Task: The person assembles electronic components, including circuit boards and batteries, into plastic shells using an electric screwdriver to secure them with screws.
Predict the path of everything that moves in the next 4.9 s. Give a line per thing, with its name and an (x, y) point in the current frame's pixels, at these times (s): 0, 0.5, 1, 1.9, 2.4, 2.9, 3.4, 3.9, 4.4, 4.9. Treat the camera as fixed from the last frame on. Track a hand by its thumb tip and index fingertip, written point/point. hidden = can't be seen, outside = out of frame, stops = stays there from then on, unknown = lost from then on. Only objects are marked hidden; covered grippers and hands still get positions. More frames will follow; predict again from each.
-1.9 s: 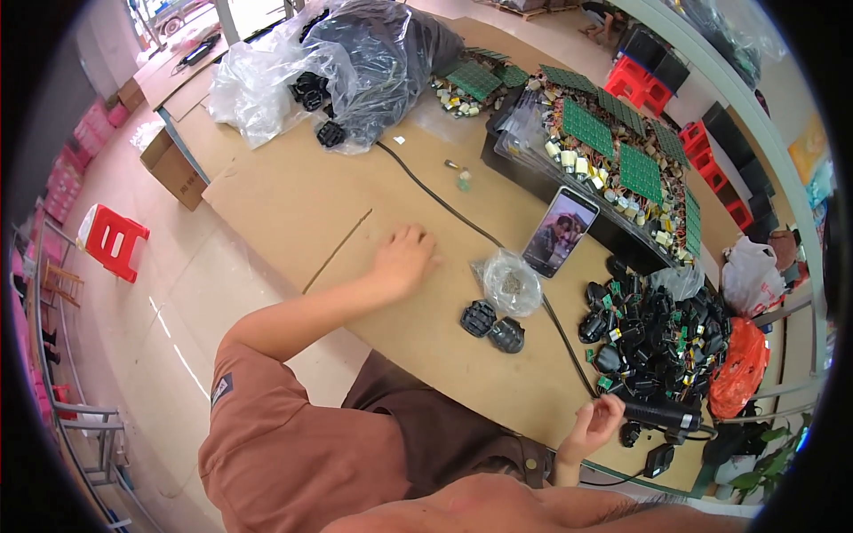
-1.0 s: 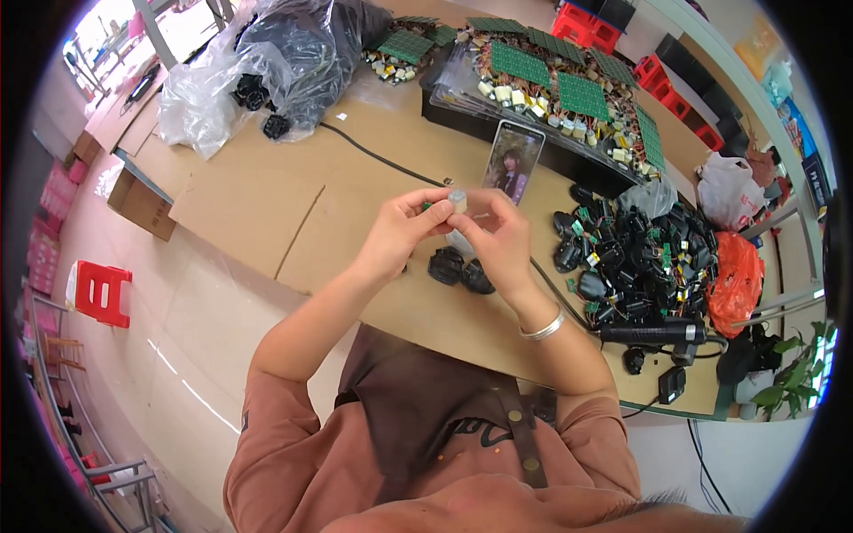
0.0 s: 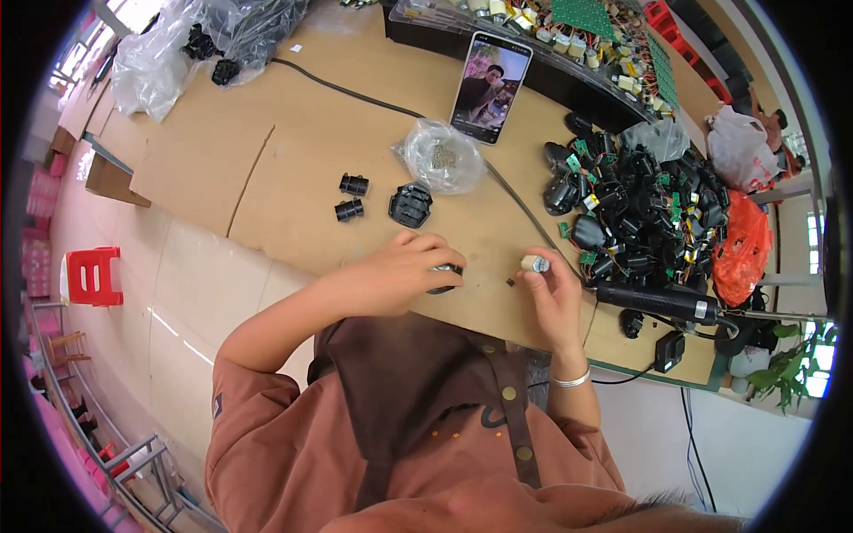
small battery with wired green circuit board: (534, 264) (477, 267) (452, 273) hidden hidden hidden hidden hidden hidden hidden
small black plastic battery cover: (349, 209) (349, 209) (349, 209) (349, 209) (349, 209) (448, 243) (450, 273) stops
left hand: (422, 282)/(457, 271) (441, 301)/(444, 249) (443, 299)/(445, 257) (440, 296)/(445, 255) (401, 251)/(399, 229) (437, 265)/(436, 251) (445, 297)/(440, 255) (444, 300)/(437, 264) stops
right hand: (527, 273)/(529, 253) (490, 275)/(487, 255) (466, 280)/(457, 267) (464, 287)/(458, 271) (465, 281)/(457, 262) (445, 272)/(449, 237) (464, 287)/(460, 263) stops

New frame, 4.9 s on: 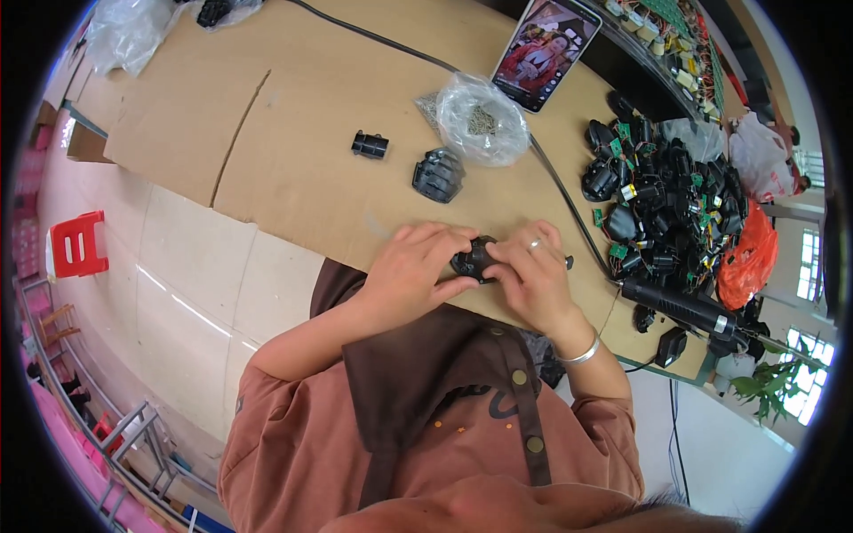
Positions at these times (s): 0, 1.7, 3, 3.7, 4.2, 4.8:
black plastic shell: (473, 260) (494, 273) (494, 273) (494, 273) (487, 262) (481, 254)
black electric screwdriver: (678, 308) (678, 308) (682, 331) (674, 335) (669, 337) (615, 289)
tiny metal screw: hidden hidden (526, 275) (530, 284) (541, 295) hidden
left hand: (470, 283)/(465, 247) (468, 138)/(469, 127) (512, 272)/(518, 268) (519, 282)/(526, 279) (501, 273)/(507, 251) (483, 291)/(483, 265)
right hand: (493, 270)/(495, 252) (528, 269)/(539, 253) (720, 386)/(745, 273) unknown

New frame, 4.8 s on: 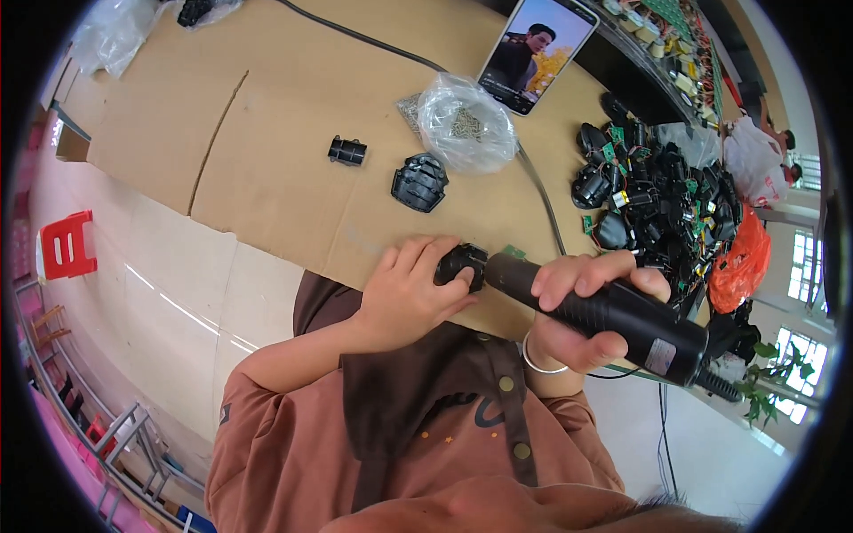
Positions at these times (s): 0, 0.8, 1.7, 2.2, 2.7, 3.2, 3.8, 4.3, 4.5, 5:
black electric screwdriver: (602, 312) (564, 285) (565, 289) (557, 282) (653, 345) (643, 351) (658, 375) (630, 415) (627, 420) (609, 400)
tiny metal screw: hidden hidden hidden hidden hidden hidden hidden (496, 280) (497, 284) (478, 300)
left hand: (466, 301)/(465, 275) (468, 298)/(464, 278) (469, 296)/(467, 275) (466, 292)/(467, 275) (467, 261)/(467, 233) (464, 126)/(463, 121) (481, 219)/(485, 212) (480, 272)/(489, 271) (481, 272)/(491, 277) (445, 267)/(446, 235)
right hand: (616, 371)/(650, 264) (612, 364)/(637, 254) (595, 338)/(618, 245) (597, 341)/(620, 224) (692, 391)/(725, 303) (669, 344)/(681, 295) (697, 390)/(717, 327) (671, 430)/(699, 357) (669, 436)/(699, 365) (654, 427)/(694, 339)

